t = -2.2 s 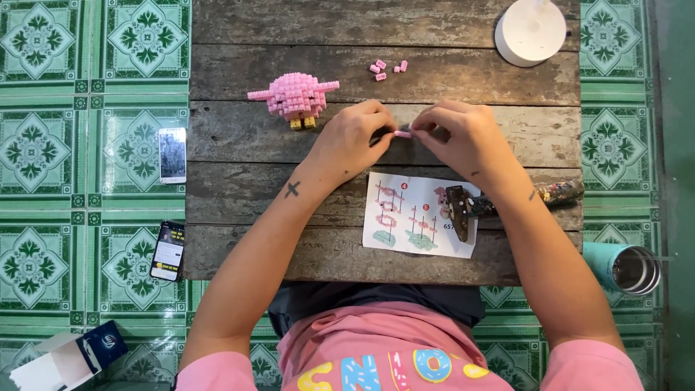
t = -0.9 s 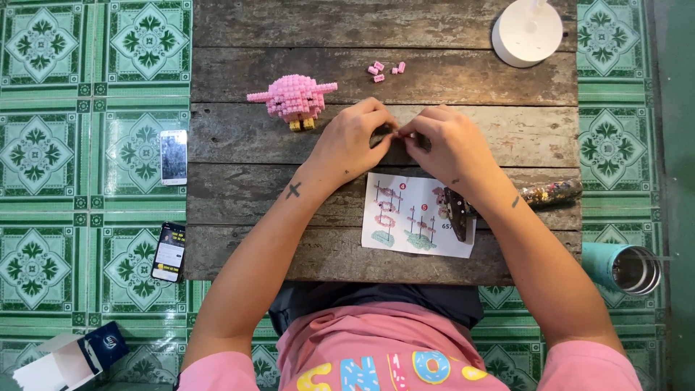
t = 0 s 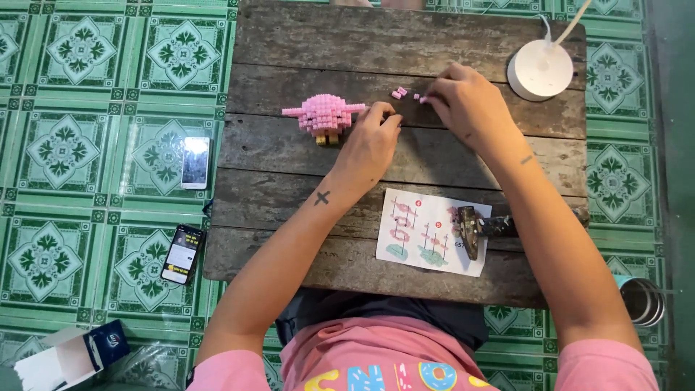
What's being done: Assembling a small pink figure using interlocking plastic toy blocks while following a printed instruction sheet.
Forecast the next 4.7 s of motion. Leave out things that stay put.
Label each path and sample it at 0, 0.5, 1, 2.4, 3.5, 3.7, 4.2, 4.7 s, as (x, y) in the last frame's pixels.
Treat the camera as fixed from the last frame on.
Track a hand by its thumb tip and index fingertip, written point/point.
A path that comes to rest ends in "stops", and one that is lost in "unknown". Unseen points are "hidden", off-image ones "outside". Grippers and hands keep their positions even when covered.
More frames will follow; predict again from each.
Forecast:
small pink block piece: (422, 100) (424, 147) (417, 145) hidden (423, 151) (423, 151) (423, 151) (415, 150)
left hand: (396, 128)/(401, 120) (408, 145)/(409, 144) (408, 145)/(406, 144) (406, 147)/(409, 141) (433, 130)/(438, 106) (431, 136)/(434, 118) (410, 135)/(419, 127) (406, 135)/(422, 131)
right hand: (434, 100)/(434, 93) (434, 155)/(428, 149) (425, 151)/(424, 146) (420, 153)/(421, 150) (439, 131)/(441, 110) (436, 133)/(436, 128) (439, 141)/(435, 136) (428, 159)/(427, 151)

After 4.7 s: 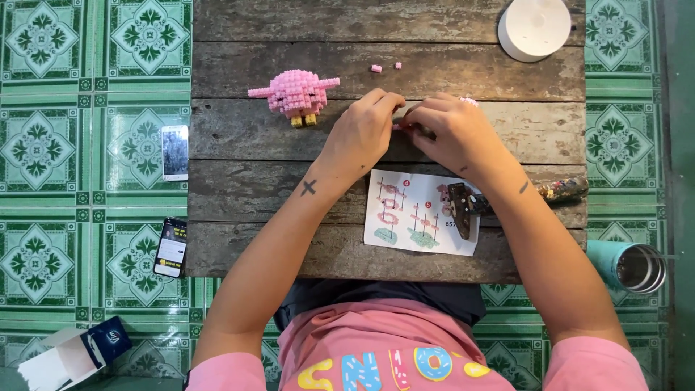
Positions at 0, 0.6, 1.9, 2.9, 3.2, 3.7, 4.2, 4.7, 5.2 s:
pink block figure with yellow feet: (296, 95) (296, 95) (338, 101) (336, 100) (336, 100) (336, 100) (336, 100) (336, 100) (352, 111)
left hand: (386, 111)/(403, 104) (281, 53)/(295, 46) (345, 78)/(346, 79) (391, 131)/(390, 132) (392, 129)/(390, 132) (391, 129)/(389, 130) (409, 122)/(414, 101) (350, 79)/(352, 66) (379, 108)/(371, 98)
right hand: (412, 134)/(410, 126) (408, 129)/(405, 127) (408, 129)/(407, 127) (413, 128)/(409, 125) (414, 131)/(410, 126) (423, 125)/(408, 119) (414, 128)/(415, 124) stops

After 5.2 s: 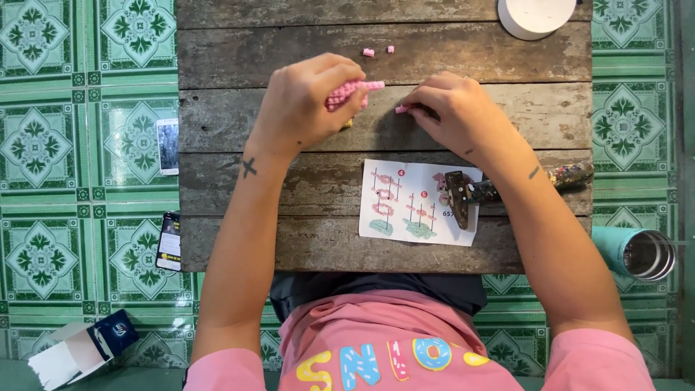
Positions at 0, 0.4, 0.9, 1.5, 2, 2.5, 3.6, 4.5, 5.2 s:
pink block figure with yellow feet: (345, 97) (361, 104) (362, 105) (365, 108) (366, 109) (366, 108) (366, 109) (375, 102) (375, 102)
small pink block piece: (402, 109) (405, 106) (406, 105) (391, 98) (387, 98) (386, 99) (387, 103) hidden hidden
left hand: (370, 93)/(362, 82) (377, 102)/(377, 85) (370, 105)/(376, 88) (376, 120)/(382, 89) (378, 121)/(386, 93) (380, 120)/(386, 94) (380, 121)/(386, 94) (389, 110)/(387, 78) (388, 108)/(382, 89)
right hand: (409, 111)/(403, 108) (417, 105)/(410, 104) (418, 103)/(410, 101) (396, 96)/(391, 96) (399, 95)/(389, 93) (397, 98)/(386, 99) (397, 102)/(383, 94) (485, 59)/(459, 53) (460, 91)/(449, 82)

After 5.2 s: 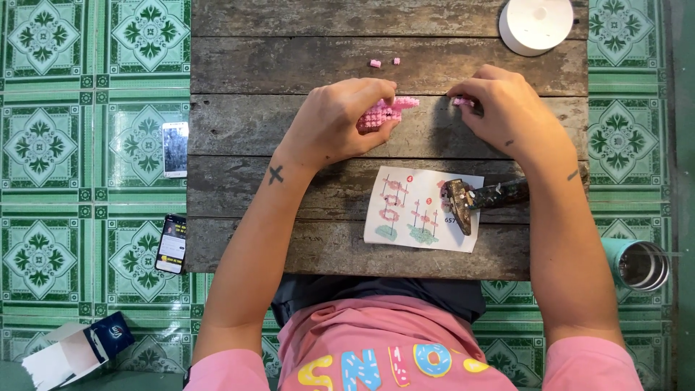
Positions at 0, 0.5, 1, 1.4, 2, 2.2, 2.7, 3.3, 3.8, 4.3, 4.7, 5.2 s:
pink block figure with yellow feet: (380, 112) (393, 112) (401, 123) (408, 128) (407, 129) (407, 128) (396, 96) stops
small pink block cluster: (463, 102) (447, 72) (395, 106) (385, 116) (384, 117) (385, 116) hidden hidden hidden hidden hidden hidden
left hand: (394, 118)/(389, 99) (417, 147)/(412, 79) (374, 124)/(381, 109) (389, 125)/(392, 113) (388, 123)/(395, 113) (389, 123)/(396, 110) (368, 80)/(366, 77) (362, 88)/(376, 63) stops
right hand: (462, 103)/(452, 94) (455, 66)/(452, 71) (406, 111)/(402, 113) (401, 115)/(397, 119) (400, 121)/(396, 122) (402, 116)/(396, 115) (443, 80)/(434, 54) (438, 88)/(423, 65) (436, 87)/(428, 59) (439, 87)/(426, 61) stops

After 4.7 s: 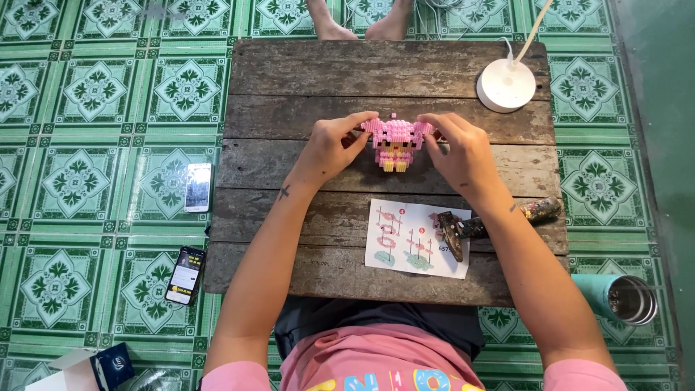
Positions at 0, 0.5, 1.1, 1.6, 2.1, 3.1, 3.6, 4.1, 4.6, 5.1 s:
pink block figure with yellow feet: (395, 142) (394, 143) (395, 143) (386, 143) (381, 147) (321, 100) stops
left hand: (364, 132)/(377, 112) (365, 134)/(377, 114) (381, 149)/(378, 110) (388, 143)/(385, 119) (376, 153)/(383, 120) (342, 108)/(317, 64) (377, 120)/(375, 104) (370, 126)/(370, 120) (378, 119)/(385, 110) (372, 104)/(373, 95)
right hand: (425, 133)/(418, 118) (429, 134)/(418, 118) (424, 139)/(412, 120) (417, 147)/(403, 132) (419, 146)/(409, 135) (414, 141)/(412, 121) (414, 141)/(407, 123) (426, 129)/(421, 113) (426, 127)/(421, 110) (415, 137)/(411, 117)

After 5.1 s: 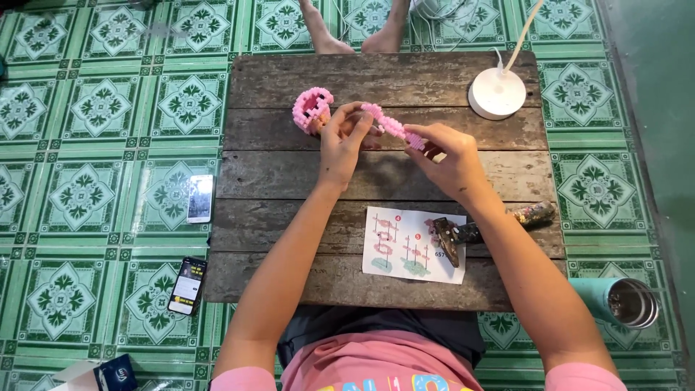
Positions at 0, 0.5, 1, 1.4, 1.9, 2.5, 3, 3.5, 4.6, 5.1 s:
pink block strip with ears: (391, 126) (389, 129) (383, 129) (387, 134) (368, 133) (373, 139) (373, 139) (360, 124) (369, 120) (391, 132)
left hand: (365, 114)/(367, 105) (377, 119)/(374, 103) (398, 138)/(390, 114) (404, 143)/(399, 120) (388, 134)/(386, 131) (399, 146)/(397, 142) (397, 143)/(398, 141) (368, 124)/(371, 111) (377, 121)/(380, 117) (392, 136)/(396, 125)
right hand: (408, 145)/(403, 126) (407, 148)/(403, 136) (413, 142)/(409, 135) (410, 144)/(407, 142) (410, 141)/(405, 136) (409, 144)/(410, 136) (409, 144)/(404, 137) (401, 146)/(395, 141) (402, 145)/(402, 137) (399, 130)/(405, 123)

